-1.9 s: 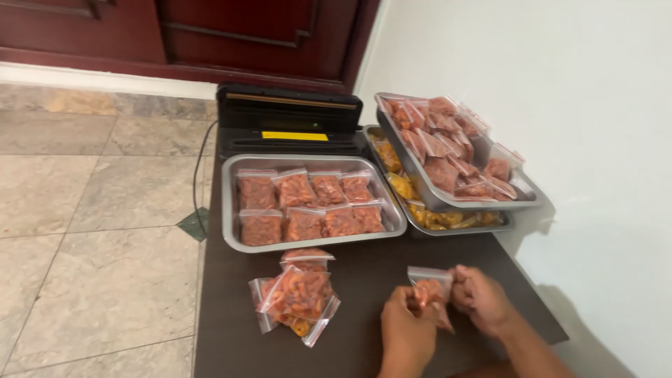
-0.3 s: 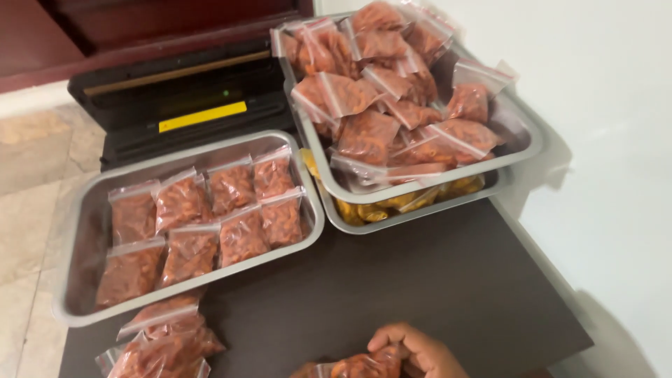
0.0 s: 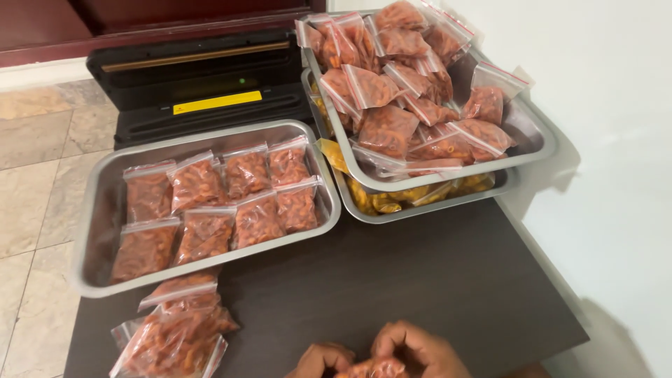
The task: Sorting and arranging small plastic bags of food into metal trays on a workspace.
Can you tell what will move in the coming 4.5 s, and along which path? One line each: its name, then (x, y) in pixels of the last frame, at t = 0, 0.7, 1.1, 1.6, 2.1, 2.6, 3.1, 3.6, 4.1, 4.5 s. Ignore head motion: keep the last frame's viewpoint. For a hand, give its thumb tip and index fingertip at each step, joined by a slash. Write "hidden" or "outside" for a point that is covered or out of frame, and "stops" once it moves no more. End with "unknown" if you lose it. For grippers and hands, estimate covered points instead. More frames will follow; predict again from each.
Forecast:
small zip bag of red snacks: (373, 370) (317, 333) (343, 347) (365, 321) (353, 309) (334, 348) (344, 360) (369, 369) outside outside
right hand: (381, 367)/(382, 357) outside/(322, 361) outside/(351, 315) (385, 324)/(387, 307) (362, 351)/(355, 330) outside/(373, 340) outside/(387, 350) outside/(380, 330) outside outside

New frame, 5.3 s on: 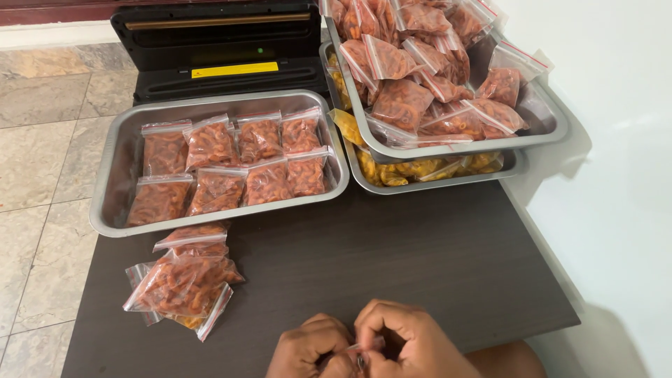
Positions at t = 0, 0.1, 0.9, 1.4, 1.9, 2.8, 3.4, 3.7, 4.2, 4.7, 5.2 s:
small zip bag of red snacks: (360, 357) (358, 357) (350, 332) (356, 344) (357, 342) (359, 334) (401, 273) (403, 261) (472, 217) stops
small zip bag of red snacks: (175, 283) (175, 283) (175, 283) (175, 283) (175, 283) (175, 283) (175, 283) (175, 283) (175, 283) (179, 283) (241, 307)
left hand: (354, 351)/(348, 365) (357, 352)/(348, 362) (359, 344)/(334, 309) (351, 336)/(344, 329) (360, 347)/(356, 343) (348, 344)/(341, 309) (350, 336)/(345, 315) (358, 344)/(354, 331) (359, 348)/(354, 344) (199, 298)/(156, 259) (262, 311)/(231, 265)
right hand: (365, 351)/(368, 352) (367, 349)/(380, 349) (374, 343)/(363, 305) (371, 331)/(382, 344) (378, 347)/(359, 328) (378, 340)/(355, 298) (396, 329)/(396, 293) (398, 285)/(391, 277) (495, 234)/(479, 224) (372, 295)/(366, 273) (347, 340)/(338, 300)

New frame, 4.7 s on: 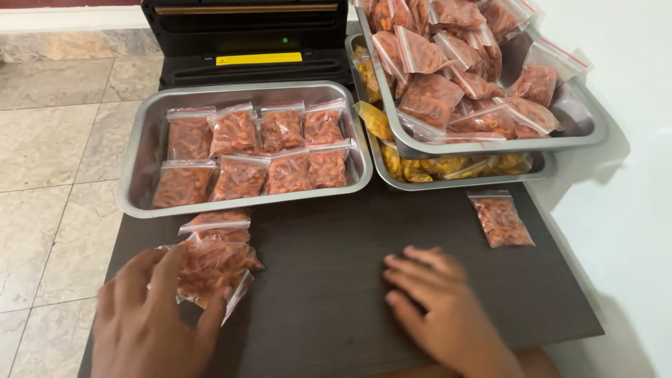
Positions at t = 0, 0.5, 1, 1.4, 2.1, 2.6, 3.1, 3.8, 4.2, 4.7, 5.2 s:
small zip bag of red snacks: (205, 270) (266, 297) (373, 331) (376, 308) (360, 296) (369, 316) (365, 312) (359, 303) (435, 223) (437, 223) (457, 215)
small zip bag of yellow and red snacks: (218, 295) (218, 295) (218, 295) (218, 295) (218, 295) (218, 295) (218, 295) (218, 295) (218, 295) (218, 295) (208, 278)
left hand: (224, 286)/(184, 245) (285, 303)/(257, 255) (368, 353)/(338, 328) (336, 322)/(327, 292) (356, 335)/(350, 336) (355, 330)/(357, 338) (354, 329)/(346, 340) (329, 321)/(326, 331) (330, 324)/(325, 333) (239, 293)/(232, 298) (234, 309)/(184, 249)
right hand: (393, 294)/(388, 272) (369, 338)/(360, 297) (395, 342)/(383, 318) (380, 359)/(383, 309) (399, 334)/(392, 326) (417, 337)/(403, 343) (365, 351)/(362, 344) (372, 338)/(366, 329) (447, 263)/(442, 230) (495, 248)/(496, 212) (452, 260)/(453, 224)

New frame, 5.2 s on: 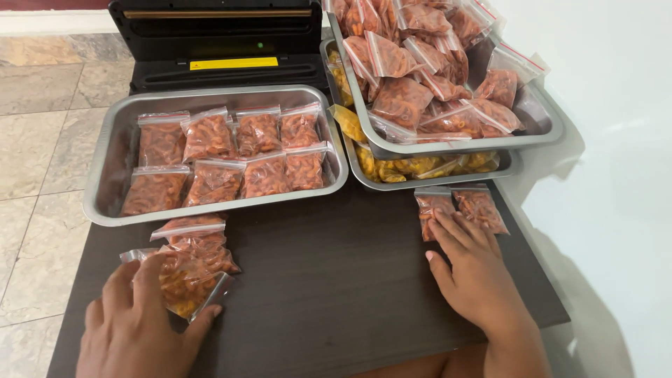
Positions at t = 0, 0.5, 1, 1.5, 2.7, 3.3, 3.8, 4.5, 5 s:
small zip bag of yellow and red snacks: (187, 283) (188, 288) (322, 307) (337, 303) (347, 251) (393, 219) stops
small zip bag of red snacks: (206, 250) (206, 250) (206, 250) (206, 250) (206, 250) (222, 262) (277, 290) (339, 225) (336, 228)
small zip bag of red snacks: (193, 225) (193, 225) (193, 225) (193, 225) (193, 225) (193, 225) (193, 225) (246, 240) (281, 269)
small zip bag of red snacks: (141, 259) (141, 259) (141, 259) (141, 259) (157, 260) (165, 263) (179, 272) (179, 272) (191, 266)
left hand: (215, 313)/(161, 255) (191, 303)/(159, 277) (325, 328)/(317, 310) (325, 318)/(312, 323) (221, 283)/(162, 236) (234, 291)/(222, 251) (276, 301)/(272, 288) (277, 300)/(263, 269) (292, 309)/(285, 270)
right hand: (431, 256)/(432, 221) (382, 304)/(361, 272) (335, 331)/(333, 288) (372, 292)/(379, 278) (369, 297)/(356, 281) (387, 278)/(383, 242) (341, 343)/(336, 299) (338, 289)/(337, 241) (373, 273)/(368, 244)

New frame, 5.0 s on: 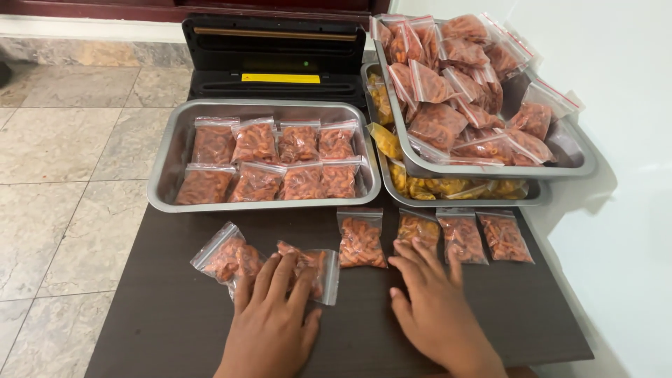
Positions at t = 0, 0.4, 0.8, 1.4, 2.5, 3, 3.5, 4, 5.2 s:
small zip bag of red snacks: (309, 272) (317, 270) (304, 278) (308, 250) stops
small zip bag of red snacks: (230, 259) (233, 257) (233, 261) (248, 255) (259, 248) stops
bunch of red snack bags: hidden hidden hidden hidden (499, 143) (519, 135) (566, 99) (297, 337) (294, 337)
left hand: (313, 313)/(310, 275) (315, 302)/(305, 280) (256, 307)/(257, 270) (268, 294)/(262, 272) (295, 308)/(288, 286) (286, 311)/(280, 291) (304, 318)/(300, 297) outside/(293, 263) (294, 326)/(308, 319)
right hand: (393, 288)/(390, 259) (388, 306)/(379, 282) (301, 372)/(302, 310) (325, 343)/(326, 283) (495, 155)/(486, 127) (532, 130)/(550, 115) (564, 119)/(571, 98) (297, 344)/(309, 312) (431, 327)/(425, 307)

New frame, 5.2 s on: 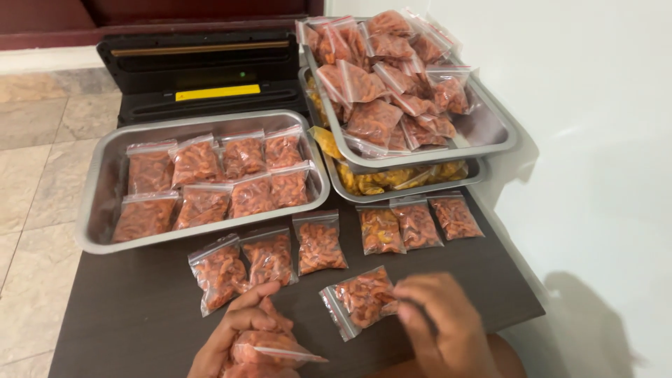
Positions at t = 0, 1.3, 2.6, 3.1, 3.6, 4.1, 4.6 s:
bunch of red snack bags: (262, 352) (285, 355) (303, 345) (238, 333) (251, 325) (237, 328) (230, 325)
small zip bag of red snacks: (360, 300) (381, 305) (479, 277) stops
small zip bag of red snacks: hidden hidden hidden (375, 304) (346, 334) (354, 320) (431, 281)
left hand: (260, 341)/(277, 330) (272, 338)/(298, 331) (310, 355)/(315, 303) (242, 328)/(253, 299) (258, 320)/(264, 306) (245, 321)/(248, 307) (237, 321)/(245, 302)
right hand: (397, 313)/(391, 294) (385, 313)/(387, 305) outside/(333, 331) (389, 327)/(381, 300) (339, 351)/(334, 292) (367, 369)/(369, 341) (421, 296)/(420, 295)

